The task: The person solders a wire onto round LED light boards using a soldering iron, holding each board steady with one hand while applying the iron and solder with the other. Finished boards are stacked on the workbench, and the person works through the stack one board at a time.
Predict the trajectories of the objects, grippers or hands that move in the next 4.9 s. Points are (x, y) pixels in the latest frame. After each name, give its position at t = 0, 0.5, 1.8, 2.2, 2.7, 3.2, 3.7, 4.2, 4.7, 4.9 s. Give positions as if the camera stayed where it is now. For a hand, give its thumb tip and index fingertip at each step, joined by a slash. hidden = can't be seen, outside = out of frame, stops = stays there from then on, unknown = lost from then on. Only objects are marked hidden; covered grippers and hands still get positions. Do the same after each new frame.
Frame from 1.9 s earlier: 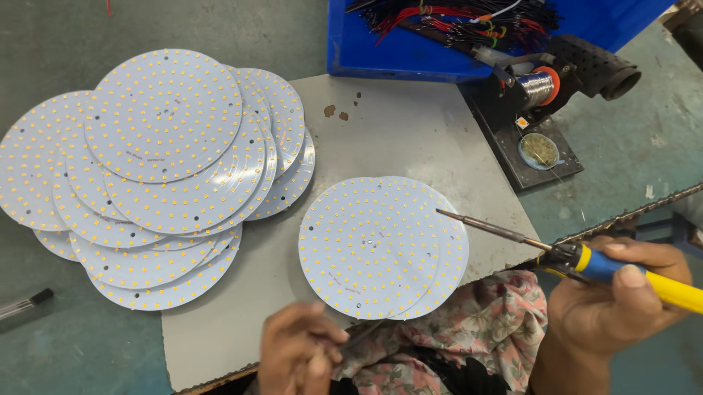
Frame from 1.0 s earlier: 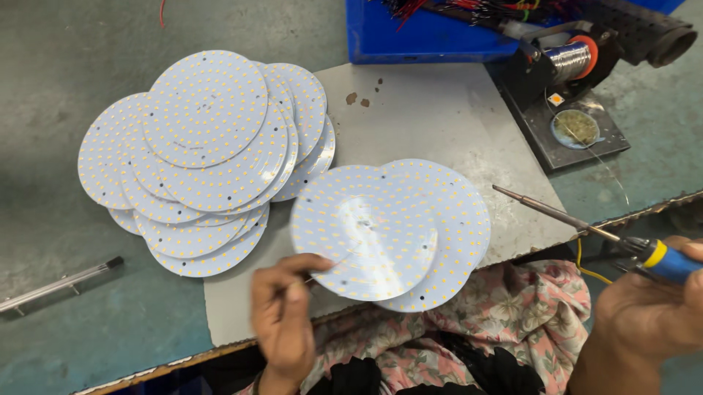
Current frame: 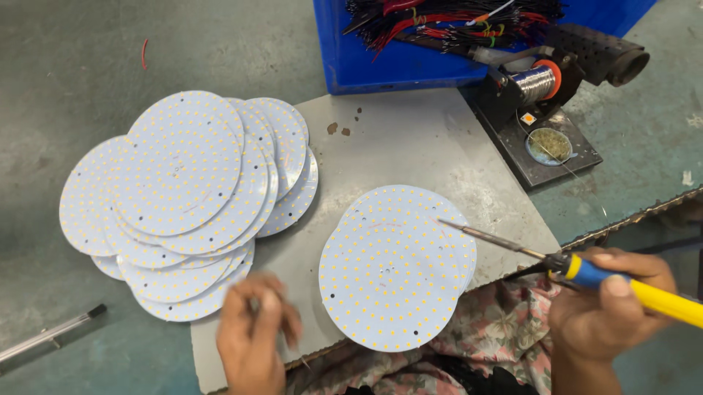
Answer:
yellow and blue soldering iron: (593, 274) (520, 215) (474, 294) (484, 270) (420, 256) (419, 255) (422, 254) (422, 253) (444, 259) (447, 262)
thin solder wire: hidden hidden (289, 311) (308, 298) (292, 291) (292, 290) (295, 286) (297, 286) (289, 290) (296, 289)
round white LED board: (388, 283) (391, 240) (371, 271) (360, 270) (347, 268) (346, 268) (345, 268) (343, 266) (336, 270) (337, 270)
left hand: (266, 300)/(268, 299) (296, 303)/(303, 302) (284, 320)/(276, 320) (294, 328)/(285, 323) (279, 320)/(270, 315) (280, 317)/(272, 312) (285, 311)/(277, 306) (284, 316)/(273, 311) (274, 321)/(263, 315) (280, 320)/(270, 314)
right hand: (614, 286)/(606, 272) (526, 242)/(529, 192) (483, 325)/(497, 288) (505, 269)/(505, 266) (430, 246)/(437, 243) (430, 246)/(435, 240) (433, 245)/(439, 240) (434, 242)/(440, 239) (462, 250)/(468, 250) (464, 255)/(465, 248)

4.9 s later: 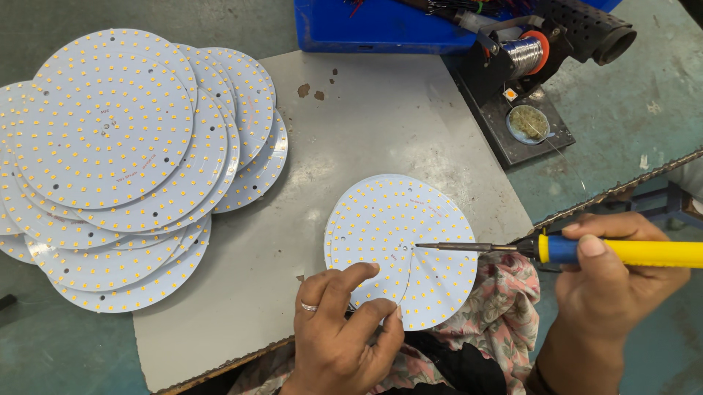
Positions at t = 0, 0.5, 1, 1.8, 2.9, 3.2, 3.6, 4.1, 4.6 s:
yellow and blue soldering iron: (564, 250) (551, 250) (558, 250) (557, 248) (642, 268) (636, 280) (643, 323) (636, 332) (617, 315)
thin solder wire: (409, 280) (407, 279) (408, 278) (411, 273) hidden hidden hidden (417, 320) (445, 357)
round white LED board: (403, 253) (403, 254) (403, 254) (404, 254) (217, 252) (5, 98) (44, 179) (72, 187) (72, 187)
left hand: (393, 312)/(387, 307) (393, 309)/(387, 302) (395, 308)/(389, 303) (401, 296)/(397, 288) outside/(147, 391) outside (189, 253)/(191, 260) (392, 328)/(386, 327) (425, 380)/(417, 377)
right hand: (593, 245)/(583, 236) (580, 238)/(570, 235) (586, 240)/(575, 236) (585, 239)/(572, 235) (683, 278)/(666, 271) (677, 289)/(660, 281) (687, 337)/(669, 328) (675, 334)/(653, 330) (650, 308)/(635, 302)

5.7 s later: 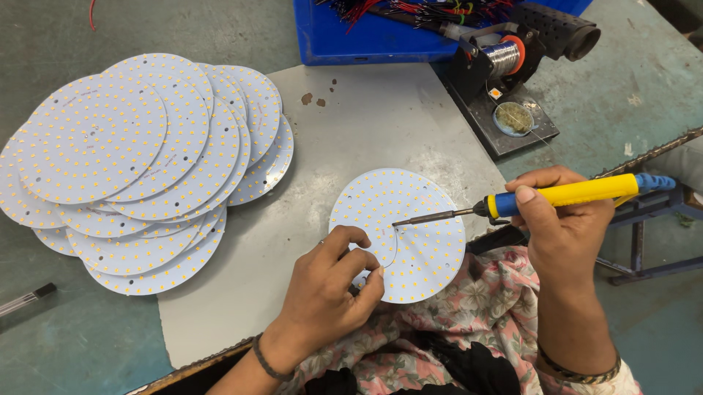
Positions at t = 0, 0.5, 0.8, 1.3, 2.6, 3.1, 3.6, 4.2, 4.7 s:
yellow and blue soldering iron: (514, 203) (512, 205) (511, 207) (509, 204) (526, 211) (524, 209) (526, 210) (530, 214) (530, 216)
left hand: (377, 272)/(369, 271) (378, 275)/(369, 274) (377, 273)/(370, 272) (378, 266)/(370, 264) (393, 267)/(383, 267) (392, 265)/(383, 265) (392, 264)/(384, 264) (390, 266)/(383, 265) (362, 271)/(352, 270)
right hand: (523, 188)/(519, 187) (522, 190)/(516, 194) (521, 193)/(517, 197) (520, 190)/(515, 193) (540, 197)/(534, 200) (537, 195)/(532, 199) (539, 195)/(534, 200) (544, 200)/(538, 203) (547, 202)/(540, 206)

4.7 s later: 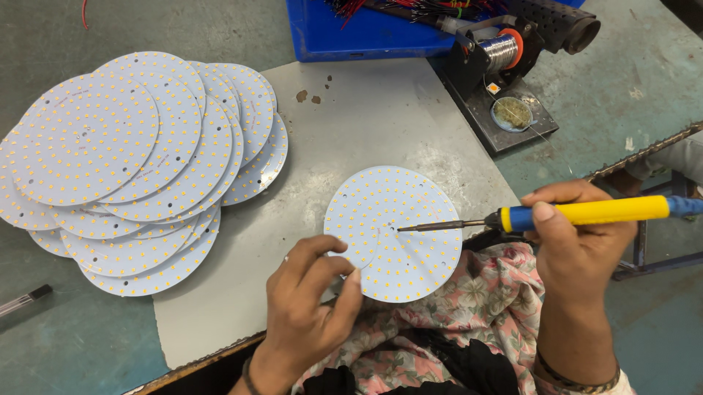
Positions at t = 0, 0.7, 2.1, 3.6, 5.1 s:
yellow and blue soldering iron: (526, 218) (597, 225) (629, 261) (519, 213) (525, 219)
thin solder wire: (375, 252) hidden hidden (401, 247) (405, 255)
round white LED board: (392, 234) (383, 248) (102, 117) (101, 142) (101, 142)
left hand: (354, 276)/(344, 274) (305, 324)/(310, 316) (33, 172)/(45, 175) (386, 268)/(383, 263) (394, 273)/(388, 269)
right hand: (543, 205)/(536, 208) (631, 220)/(622, 220) (671, 260)/(666, 256) (530, 200)/(525, 198) (538, 205)/(531, 208)

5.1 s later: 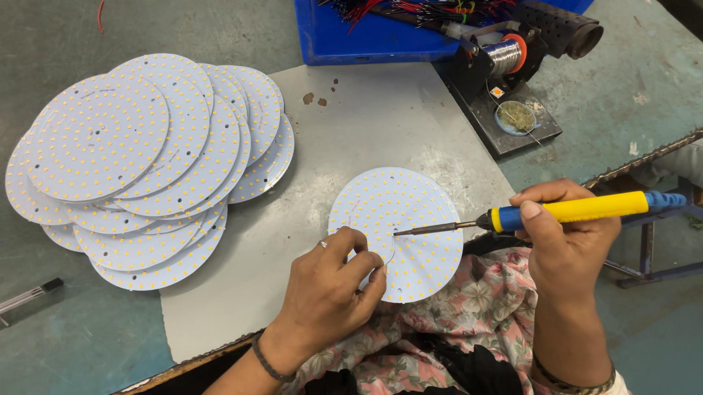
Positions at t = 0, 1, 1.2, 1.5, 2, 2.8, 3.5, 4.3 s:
yellow and blue soldering iron: (516, 217) (514, 218) (514, 218) (517, 222) (517, 219) (597, 225) (659, 260) (535, 221)
thin solder wire: (393, 252) (392, 248) (392, 247) (392, 254) (400, 290) hidden hidden (379, 251)
round white LED board: (395, 235) (395, 234) (395, 233) (397, 238) (401, 234) (373, 253) (70, 113) (87, 116)
left hand: (381, 270)/(376, 266) (382, 264)/(375, 261) (383, 262)/(376, 260) (382, 270)/(375, 267) (389, 303)/(382, 298) (329, 338)/(329, 330) (38, 132)/(61, 113) (360, 262)/(354, 256)
right hand: (529, 203)/(523, 206) (526, 203)/(520, 206) (525, 203)/(520, 206) (532, 207)/(525, 210) (530, 205)/(525, 207) (633, 224)/(625, 220) (698, 267)/(679, 261) (559, 211)/(553, 211)

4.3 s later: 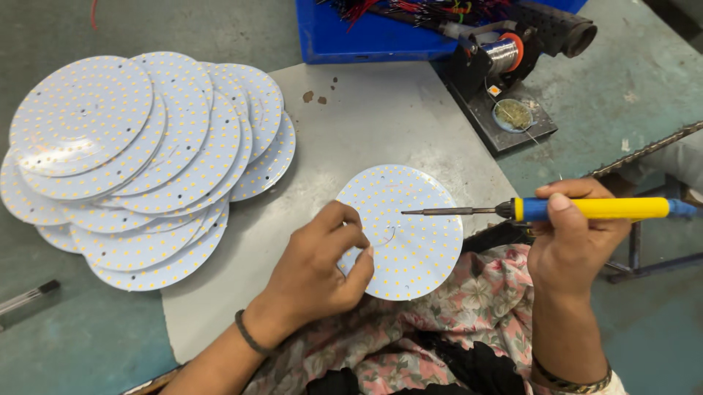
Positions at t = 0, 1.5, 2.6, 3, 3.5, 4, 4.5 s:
yellow and blue soldering iron: (537, 210) (499, 196) (526, 201) stops
thin solder wire: (388, 240) (381, 227) (401, 228) stops
left hand: (369, 251)/(363, 245) (371, 242)/(364, 239) (391, 246)/(383, 244) (390, 246)/(381, 245) (388, 244)/(378, 243) (389, 242)/(380, 241) (391, 240)/(381, 238)
right hand: (560, 199)/(554, 200) (513, 180)/(508, 185) (543, 188)/(537, 191) (538, 188)/(532, 192) stops

